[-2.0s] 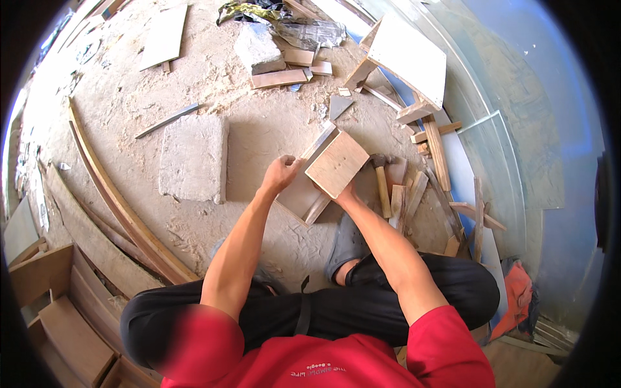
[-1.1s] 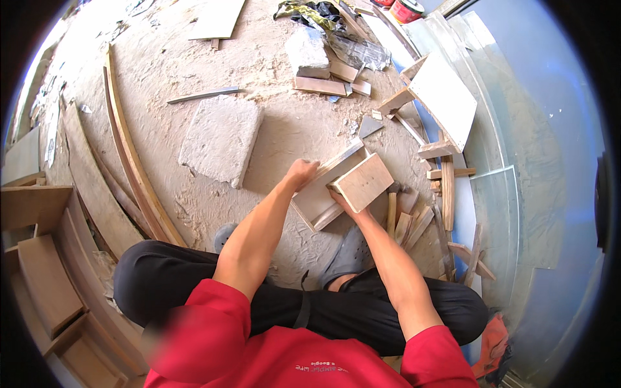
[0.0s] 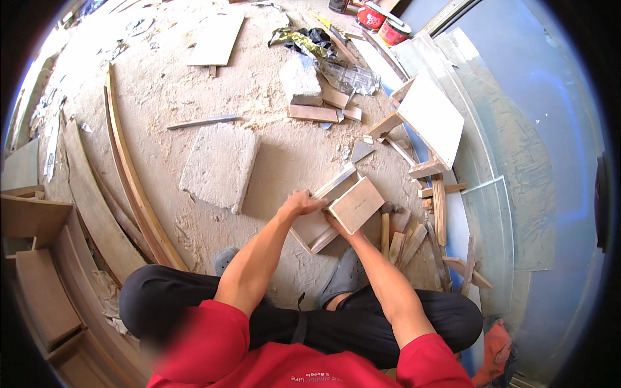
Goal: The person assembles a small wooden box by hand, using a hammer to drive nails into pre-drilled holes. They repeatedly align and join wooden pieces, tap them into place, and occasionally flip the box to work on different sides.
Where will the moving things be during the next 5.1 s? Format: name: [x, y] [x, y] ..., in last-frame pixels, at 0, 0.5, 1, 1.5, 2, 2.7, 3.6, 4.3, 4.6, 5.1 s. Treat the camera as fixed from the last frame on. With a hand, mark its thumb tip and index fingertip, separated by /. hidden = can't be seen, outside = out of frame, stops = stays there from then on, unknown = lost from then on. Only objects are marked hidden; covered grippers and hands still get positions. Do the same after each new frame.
open wooden box with blue and white base: [324, 209] [322, 204] [300, 148] [309, 126] [315, 107] [316, 184] [308, 194] stops
T-shaped wooden post with plate: [352, 207] [346, 200] [386, 146] [388, 156] [336, 178] [366, 157] stops
left hand: [326, 202]/[310, 198] [307, 199]/[305, 194] [287, 155]/[274, 138] [290, 137]/[281, 119] [284, 130]/[267, 92] [289, 203]/[314, 182] [305, 223]/[308, 198] [320, 176]/[312, 156] [321, 181]/[309, 176] [319, 187]/[308, 181]
right hand: [328, 213]/[333, 205] [321, 208]/[329, 196] [342, 155]/[335, 143] [352, 162]/[346, 158] [321, 211]/[323, 212] [365, 154]/[357, 175] [339, 176]/[339, 172] [347, 148]/[349, 145] [354, 111]/[353, 109] [344, 92]/[341, 86]

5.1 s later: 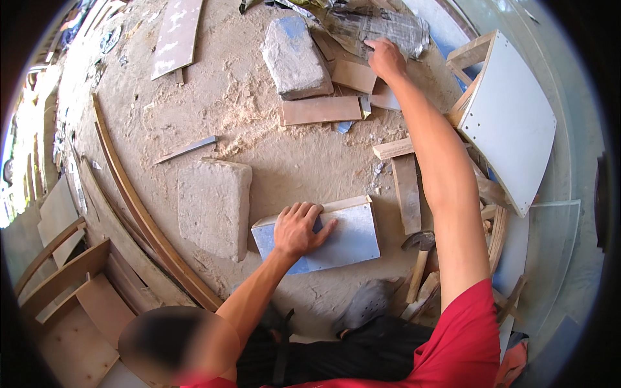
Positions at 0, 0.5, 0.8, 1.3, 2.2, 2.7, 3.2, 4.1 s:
small metal nail: hidden [376, 47] [341, 206] [327, 216] [336, 178] [340, 228] [335, 234] [320, 233]
left hand: [333, 222]/[320, 212] [334, 227]/[315, 213] [339, 241]/[301, 208] [340, 246]/[296, 207] [285, 175]/[293, 172] [257, 188]/[259, 178] [300, 221]/[301, 210] [315, 235]/[313, 226]
right hand: [372, 51]/[367, 43] [357, 46]/[357, 44] [331, 211]/[329, 206] [329, 221]/[324, 195] [327, 188]/[330, 182] [328, 229]/[331, 219] [324, 233]/[324, 226] [330, 235]/[320, 228]

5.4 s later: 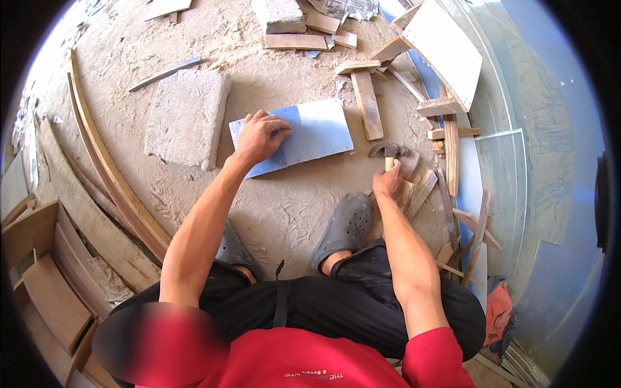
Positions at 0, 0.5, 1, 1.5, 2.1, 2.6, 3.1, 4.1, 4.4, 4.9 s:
claw hammer with wooden handle: [389, 169] [389, 165] [357, 159] [314, 156] [300, 156] [305, 153] [299, 153] [305, 155] [299, 154] [296, 154]
left hand: [288, 133]/[287, 129] [287, 135]/[286, 130] [289, 137]/[289, 131] [292, 140]/[294, 134] [291, 140]/[293, 133] [292, 140]/[294, 133] [292, 139]/[293, 134] [279, 123]/[280, 114] [276, 116]/[272, 113] [277, 116]/[273, 112]
right hand: [382, 170]/[394, 161] [383, 166]/[395, 160] [350, 140]/[355, 149] [311, 150]/[323, 157] [301, 150]/[315, 147] [303, 149]/[319, 144] [300, 147]/[316, 145] [306, 149]/[321, 145] [302, 150]/[315, 146] [302, 151]/[316, 153]

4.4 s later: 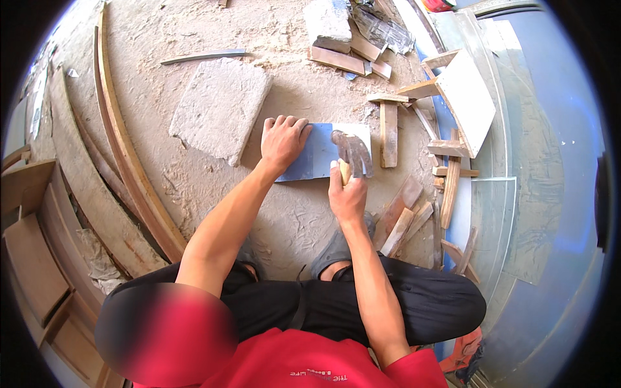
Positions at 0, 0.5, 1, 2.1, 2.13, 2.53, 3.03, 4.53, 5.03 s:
open wooden box with blue and white base: [318, 151] [318, 151] [318, 151] [318, 151] [318, 151] [318, 151] [338, 142] [326, 144] [329, 141]
claw hammer with wooden handle: [345, 174] [340, 173] [345, 177] [338, 176] [340, 175] [381, 188] [385, 200] [379, 200] [379, 200]
left hand: [310, 128]/[305, 124] [310, 128]/[307, 123] [310, 128]/[306, 123] [310, 127]/[306, 122] [310, 126]/[306, 122] [316, 175]/[322, 125] [320, 137]/[324, 136] [297, 125]/[292, 136] [291, 139]/[284, 134]
right hand: [332, 166]/[342, 164] [330, 167]/[340, 171] [331, 169]/[341, 165] [330, 171]/[342, 166] [331, 170]/[342, 166] [372, 180]/[382, 183] [372, 200]/[381, 198] [359, 141]/[364, 139] [386, 142]/[401, 146]

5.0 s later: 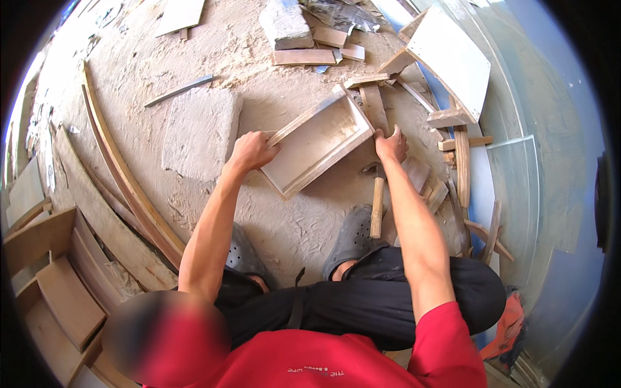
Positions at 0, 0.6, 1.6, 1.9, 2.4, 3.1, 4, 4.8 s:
open wooden box with blue and white base: [314, 142] [315, 149] [315, 150] [313, 151] [313, 153] [312, 154] [302, 151] [312, 147]
T-shaped wooden post with plate: [373, 101] [408, 82] [352, 127] [354, 130] [350, 147] [349, 142] [338, 134] [339, 135]
left hand: [276, 148]/[270, 144] [283, 142]/[283, 136] [290, 141]/[286, 137] [289, 142]/[286, 138] [288, 142]/[287, 137] [293, 141]/[285, 131] [268, 152]/[266, 149] [265, 154]/[278, 152]
right hand: [380, 128]/[399, 129] [393, 108]/[399, 103] [317, 145]/[335, 136] [316, 148]/[336, 141] [316, 156]/[331, 146] [319, 154]/[325, 144] [314, 151]/[328, 135] [340, 99]/[365, 83]

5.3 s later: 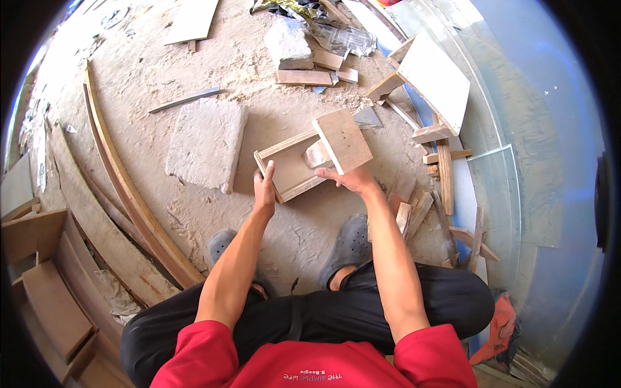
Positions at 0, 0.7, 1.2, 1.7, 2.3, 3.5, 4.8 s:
open wooden box with blue and white base: [302, 162] [297, 164] [300, 164] [301, 164] [299, 165] [305, 161] [297, 47]
T-shaped wooden post with plate: [337, 144] [337, 136] [352, 130] [335, 139] [324, 138] [327, 143] [351, 109]
left hand: [271, 162]/[270, 163] [268, 162]/[266, 159] [268, 160]/[267, 159] [268, 159]/[269, 159] [262, 158]/[265, 158] [262, 154]/[271, 155] [289, 88]/[233, 54]
right hand: [320, 166]/[328, 151] [305, 149]/[318, 137] [326, 147]/[331, 134] [314, 155]/[313, 138] [299, 159]/[309, 142] [300, 160]/[312, 147] [334, 97]/[326, 89]

